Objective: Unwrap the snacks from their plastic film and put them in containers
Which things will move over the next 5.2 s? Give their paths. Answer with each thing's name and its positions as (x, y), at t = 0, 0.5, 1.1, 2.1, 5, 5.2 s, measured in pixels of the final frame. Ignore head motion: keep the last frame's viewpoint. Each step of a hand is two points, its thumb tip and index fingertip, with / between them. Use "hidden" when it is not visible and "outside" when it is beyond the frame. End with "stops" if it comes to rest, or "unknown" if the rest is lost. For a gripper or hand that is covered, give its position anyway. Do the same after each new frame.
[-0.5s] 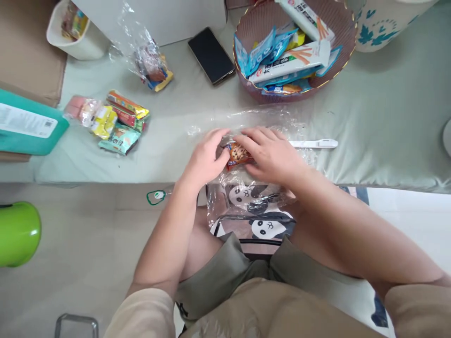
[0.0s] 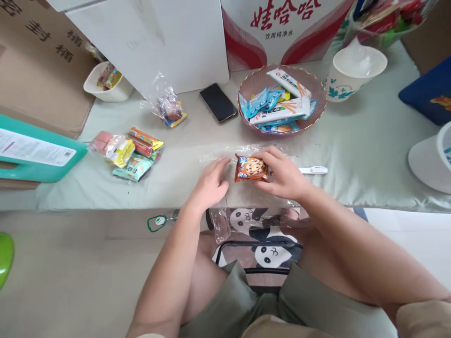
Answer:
brown cookie packet: (252, 168) (267, 137) (289, 92) stops
clear plastic film: (250, 191) (263, 181) (258, 184) (263, 174) (266, 173) (263, 178)
left hand: (222, 180)/(232, 160) (233, 170)/(242, 159) (215, 161)/(207, 143) (204, 139)/(198, 147) (223, 179)/(208, 180) (219, 180)/(207, 181)

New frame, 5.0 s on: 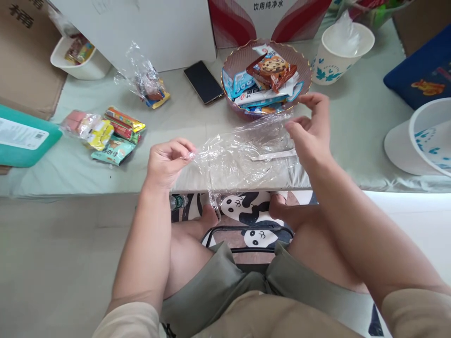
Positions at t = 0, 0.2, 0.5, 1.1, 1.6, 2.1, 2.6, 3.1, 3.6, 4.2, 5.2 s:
clear plastic film: (247, 155) (244, 160) (243, 166) (256, 161) (253, 157) (260, 160) (262, 164) (268, 169) (259, 176) (235, 214) (251, 163)
left hand: (200, 159)/(187, 161) (197, 160)/(186, 162) (193, 162)/(184, 163) (206, 184)/(211, 191) (204, 179)/(209, 184) (213, 193)/(222, 199) (222, 200)/(220, 205) (226, 175)/(234, 166) (231, 186)/(233, 183) (208, 207)/(208, 197) (194, 145)/(255, 166)
right hand: (284, 123)/(292, 103) (268, 126)/(268, 115) (295, 135)/(297, 130) (310, 158)/(306, 158) (297, 147)/(295, 150) (307, 158)/(304, 162) (305, 160)/(307, 167) (300, 171)/(304, 165) (262, 177)/(244, 162) (236, 205)/(244, 200) (264, 140)/(273, 147)

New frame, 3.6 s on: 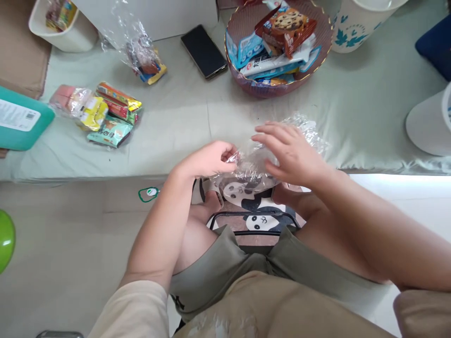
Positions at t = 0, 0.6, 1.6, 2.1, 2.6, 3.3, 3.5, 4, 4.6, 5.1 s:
clear plastic film: (264, 158) (238, 198) (257, 142) (251, 145) (246, 136) (238, 142) (241, 140) (246, 136) (246, 128) (249, 130)
left hand: (234, 168)/(237, 165) (211, 188)/(212, 177) (196, 117)/(263, 144) (233, 138)/(235, 139) (230, 130)/(225, 129) (216, 114)/(220, 119) (210, 107)/(215, 121) (231, 128)/(230, 129) (231, 139)/(235, 133) (231, 135)/(238, 133)
right hand: (268, 158)/(249, 141) (241, 186)/(250, 180) (275, 112)/(283, 123) (279, 123)/(280, 133) (265, 131)/(264, 132) (248, 131)/(263, 119) (258, 125)/(272, 115) (254, 129)/(262, 123) (254, 138)/(266, 136) (258, 131)/(256, 127)

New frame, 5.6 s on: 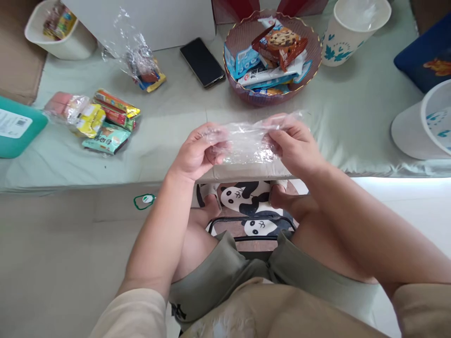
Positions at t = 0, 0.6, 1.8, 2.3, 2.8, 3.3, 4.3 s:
clear plastic film: (247, 141) (244, 141) (245, 147) (251, 144) (247, 152) (249, 142) outside
left hand: (224, 138)/(221, 135) (229, 153)/(228, 134) (240, 145)/(246, 138) (245, 153)/(252, 134) (249, 140)/(247, 143) (253, 147)/(247, 140) outside
right hand: (261, 128)/(262, 131) (260, 148)/(264, 142) (250, 156)/(257, 165) (251, 151)/(249, 154) (244, 152)/(248, 145) (253, 125)/(254, 134) (366, 62)/(366, 65)

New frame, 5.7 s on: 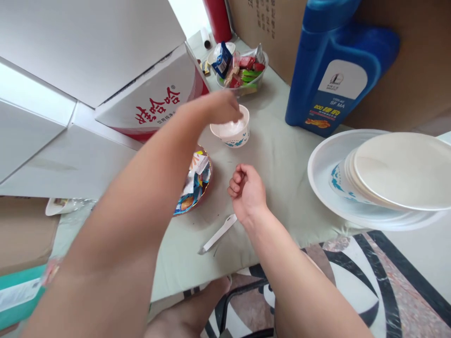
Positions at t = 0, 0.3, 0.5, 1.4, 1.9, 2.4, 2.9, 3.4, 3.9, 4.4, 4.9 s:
white utility knife: (218, 234) (218, 234) (218, 234) (218, 234) (218, 234) (218, 234) (218, 234) (208, 250) (151, 289) (156, 290) (181, 254)
clear plastic snack wrap: (100, 212) (100, 212) (100, 212) (114, 208) (133, 272) (159, 269) (139, 259) (140, 257) (153, 253) (152, 255) (130, 256)
brown cookie packet: (114, 211) (114, 211) (114, 211) (114, 210) (136, 272) (163, 270) (145, 263) (147, 260) (157, 260) (156, 262) (137, 260)
blue snack packet: hidden hidden hidden hidden (142, 253) hidden hidden hidden (157, 240) (156, 243) (162, 243)
right hand: (239, 167)/(240, 171) (220, 179)/(227, 190) (183, 209)/(202, 227) (117, 219)/(105, 203) (130, 292)/(117, 266) (164, 265)/(164, 263) (219, 239)/(210, 230) (211, 251)/(214, 244) (146, 282)/(170, 277) (150, 281)/(172, 279) (183, 258)/(194, 255)

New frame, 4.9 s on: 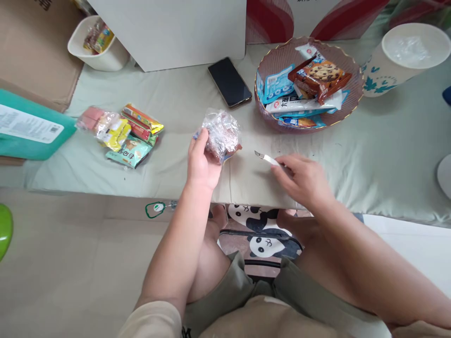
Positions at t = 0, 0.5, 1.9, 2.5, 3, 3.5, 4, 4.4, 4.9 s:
white utility knife: (272, 161) (302, 158) stops
clear plastic snack wrap: (221, 134) (257, 164) (259, 166) (276, 144) (271, 177) (253, 198) (241, 208) (236, 202) (234, 189)
brown cookie packet: (224, 143) (252, 170) (246, 157) (257, 133) (254, 142) stops
blue snack packet: (237, 145) (243, 149) (238, 165) (249, 144) (246, 154) (246, 154) (240, 160) (242, 171) (242, 170)
yellow and black snack packet: hidden hidden hidden (251, 155) (246, 170) (246, 170) (244, 176) (249, 186) (248, 183)
left hand: (212, 123)/(218, 126) (256, 145)/(255, 146) (223, 142)/(222, 151) (201, 148)/(200, 150) (240, 173)/(240, 142) (217, 196)/(220, 198) (202, 237)/(191, 243) (220, 153)/(216, 153) (203, 148)/(204, 155)
right hand: (272, 166)/(272, 172) (269, 170)/(273, 154) (286, 162)/(284, 171) (355, 135)/(348, 152) (290, 217)/(290, 231) (266, 183)/(268, 189) (247, 187)/(236, 159) (250, 194)/(238, 167) (249, 188)/(241, 166)

